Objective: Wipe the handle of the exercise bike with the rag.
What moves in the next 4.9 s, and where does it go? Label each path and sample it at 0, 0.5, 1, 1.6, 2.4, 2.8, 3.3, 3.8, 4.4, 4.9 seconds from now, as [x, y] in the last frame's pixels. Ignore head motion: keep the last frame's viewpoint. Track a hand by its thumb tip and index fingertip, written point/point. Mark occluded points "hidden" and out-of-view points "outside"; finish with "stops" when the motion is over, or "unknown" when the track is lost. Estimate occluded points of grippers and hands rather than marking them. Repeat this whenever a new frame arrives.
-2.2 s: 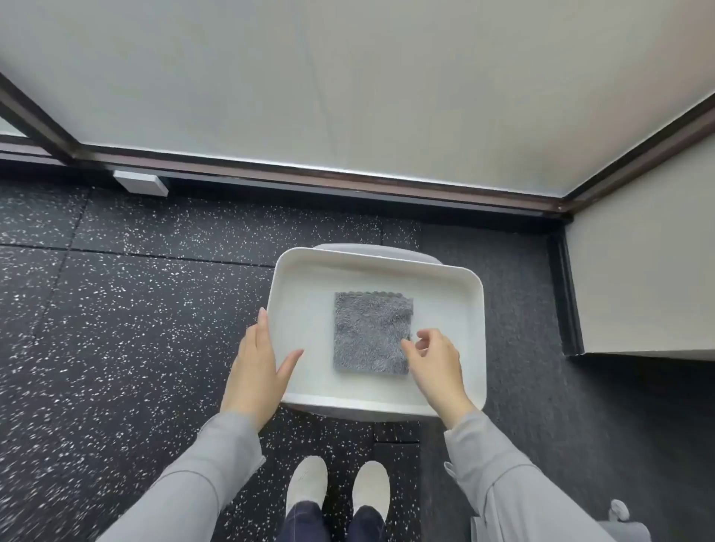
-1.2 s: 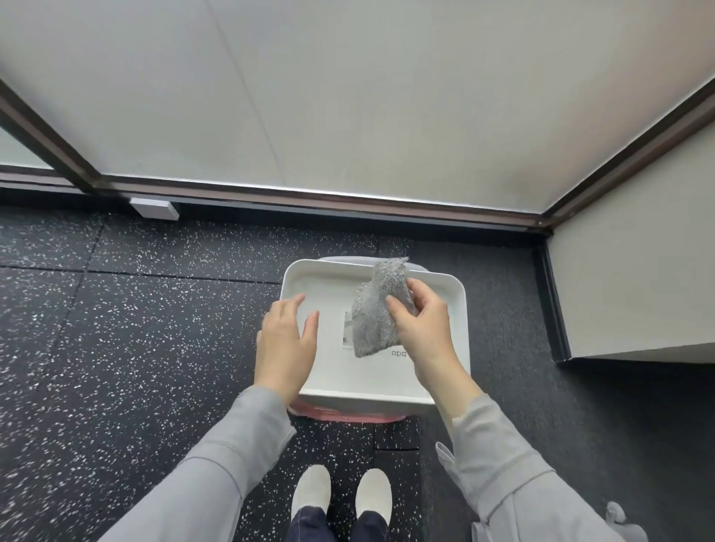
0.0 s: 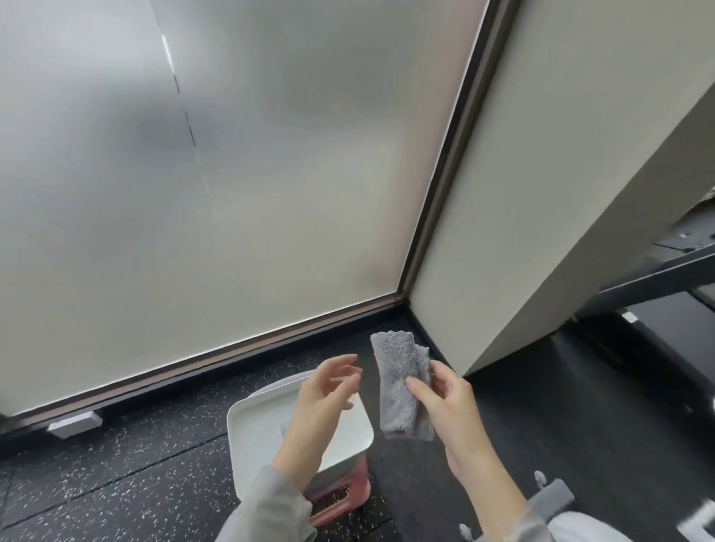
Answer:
gray fluffy rag: [399, 383] [547, 414] outside outside outside outside outside outside outside outside
left hand: [360, 377]/[364, 358] [546, 371]/[545, 363] outside outside outside outside outside outside outside outside
right hand: [406, 379]/[402, 369] [548, 386]/[543, 368] outside outside outside outside outside outside outside outside

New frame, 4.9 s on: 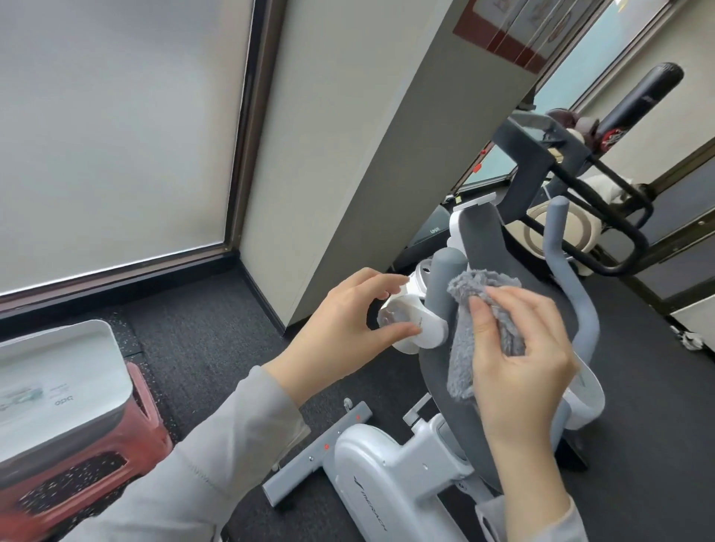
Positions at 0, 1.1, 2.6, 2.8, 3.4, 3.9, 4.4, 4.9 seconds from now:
gray fluffy rag: [475, 318] [514, 461] [594, 431] [590, 432] [553, 470] [537, 500] [500, 500] [442, 408]
left hand: [420, 326]/[414, 279] [498, 440]/[469, 413] [520, 446]/[494, 419] [516, 444]/[492, 419] [518, 445]/[485, 414] [507, 445]/[478, 413] [470, 403]/[469, 397] [438, 322]/[446, 328]
right hand: [479, 299]/[483, 289] [518, 458]/[516, 440] [597, 436]/[603, 431] [589, 435]/[595, 431] [542, 474]/[568, 468] [522, 499]/[556, 506] [493, 496]/[523, 503] [435, 399]/[447, 408]

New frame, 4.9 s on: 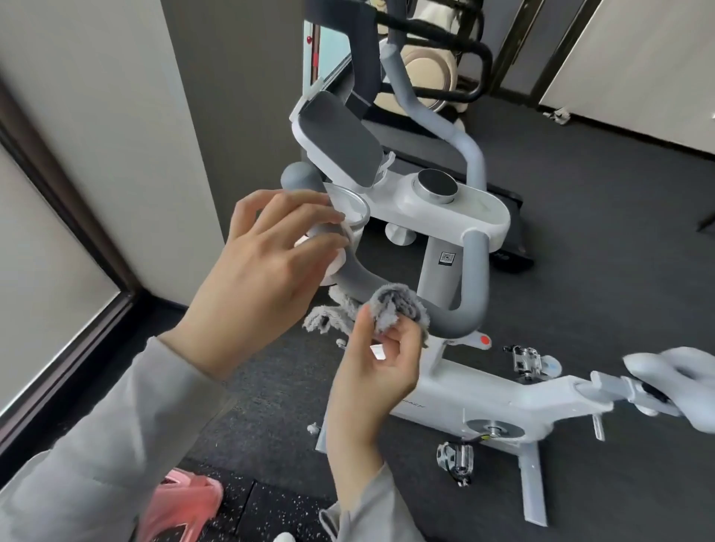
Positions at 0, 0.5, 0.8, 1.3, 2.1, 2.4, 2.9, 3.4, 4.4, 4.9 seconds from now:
gray fluffy rag: [378, 313] [350, 298] [416, 293] [380, 244] [406, 274] [439, 291] [447, 257] [456, 260] [477, 302] [635, 498]
left hand: [324, 245]/[336, 245] [319, 242]/[327, 237] [321, 242]/[331, 236] [319, 246]/[329, 241] [388, 280]/[394, 274] [424, 289]/[412, 295] [421, 285]/[413, 301] [422, 287]/[415, 299] [439, 310]/[437, 300] [524, 455]/[530, 429]
right hand: [369, 310]/[380, 312] [354, 297]/[363, 294] [427, 284]/[439, 284] [367, 248]/[368, 235] [402, 275]/[421, 297] [434, 294]/[451, 309] [447, 254]/[444, 252] [466, 269]/[463, 263] [492, 300]/[493, 319] [652, 493]/[637, 498]

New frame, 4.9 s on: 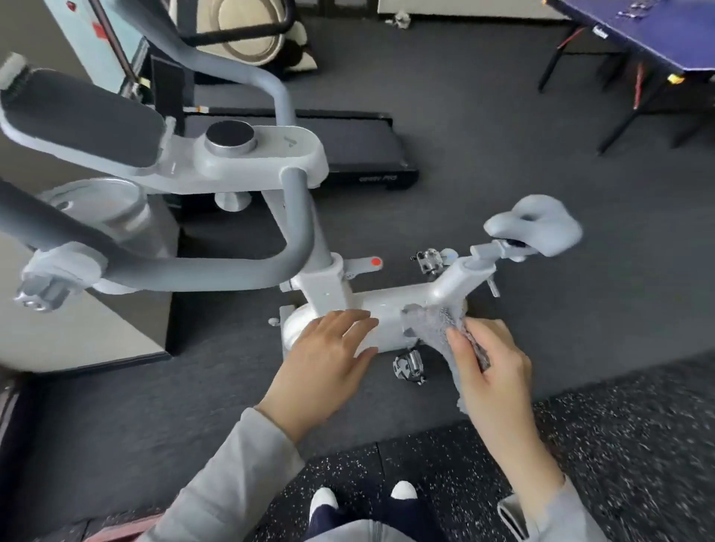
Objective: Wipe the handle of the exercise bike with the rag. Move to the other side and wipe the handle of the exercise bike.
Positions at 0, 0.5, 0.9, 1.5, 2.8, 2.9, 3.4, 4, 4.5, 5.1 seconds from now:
gray fluffy rag: [445, 338] [710, 526] outside outside outside outside [696, 115] [583, 77] [502, 51] [411, 47]
left hand: [371, 348]/[374, 324] [451, 444]/[443, 428] [506, 491]/[483, 456] [525, 405]/[499, 391] [630, 293]/[599, 289] [622, 273]/[593, 270] [586, 228]/[564, 232] [543, 196]/[531, 208] [482, 169]/[471, 181] [451, 176]/[449, 190]
right hand: [451, 328]/[448, 336] outside/[699, 515] outside outside outside outside [700, 111]/[696, 115] [581, 76]/[585, 76] [502, 49]/[503, 49] [409, 47]/[412, 44]

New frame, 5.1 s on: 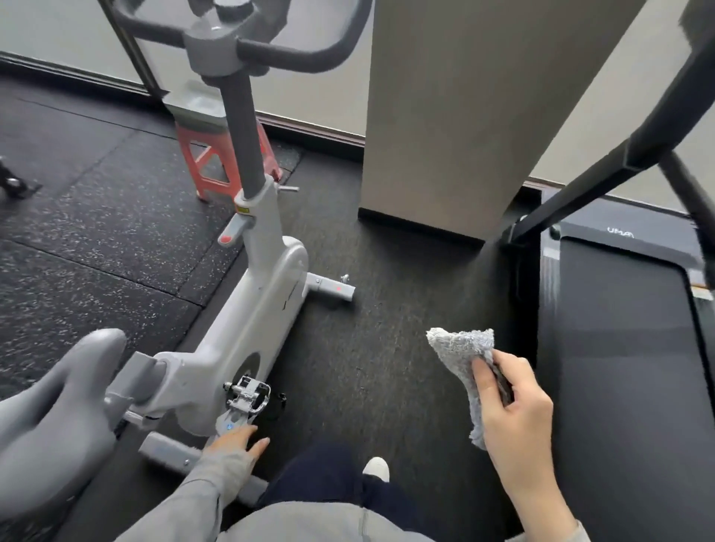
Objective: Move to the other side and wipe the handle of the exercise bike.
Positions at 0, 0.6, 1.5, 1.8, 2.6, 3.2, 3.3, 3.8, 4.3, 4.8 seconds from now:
gray fluffy rag: [465, 363] [365, 198] [295, 20] [237, 28] [313, 46] [345, 7] [349, 0] outside outside outside
left hand: [263, 440]/[253, 428] [272, 324]/[263, 319] [262, 62]/[236, 43] [248, 40]/[223, 28] [292, 48]/[279, 48] [334, 51]/[328, 61] [341, 43]/[335, 50] [369, 16]/outside stops
right hand: [474, 364]/[468, 361] [372, 200]/[367, 195] [299, 18]/[300, 23] [245, 22]/[242, 15] [323, 55]/[316, 42] [353, 9]/[351, 1] [358, 3]/outside outside outside outside

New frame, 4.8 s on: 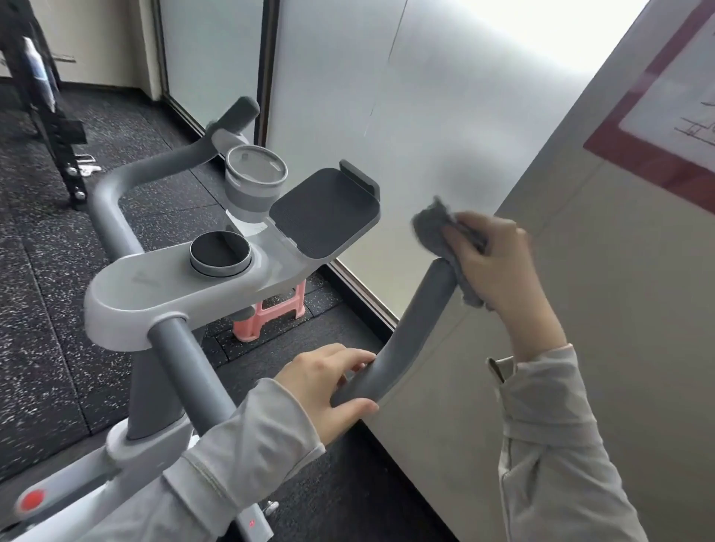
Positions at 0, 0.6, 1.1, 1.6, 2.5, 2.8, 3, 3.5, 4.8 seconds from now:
gray fluffy rag: [445, 240] [469, 280] [433, 329] [390, 388] [222, 462] [215, 458] [187, 436] [151, 352] [187, 368]
left hand: [382, 396]/[384, 347] [382, 397]/[383, 346] [376, 407]/[377, 348] [290, 432]/[300, 389] [152, 377]/[187, 356] [144, 362]/[179, 344] [137, 354]/[170, 338] [83, 310]/[114, 300] [134, 341]/[170, 326]
right hand: [448, 223]/[443, 244] [479, 258]/[478, 238] [460, 298]/[437, 301] [408, 371]/[399, 353] [226, 425]/[296, 444] [216, 423]/[279, 443] [181, 395]/[245, 425] [134, 312]/[204, 341] [154, 367]/[220, 341]

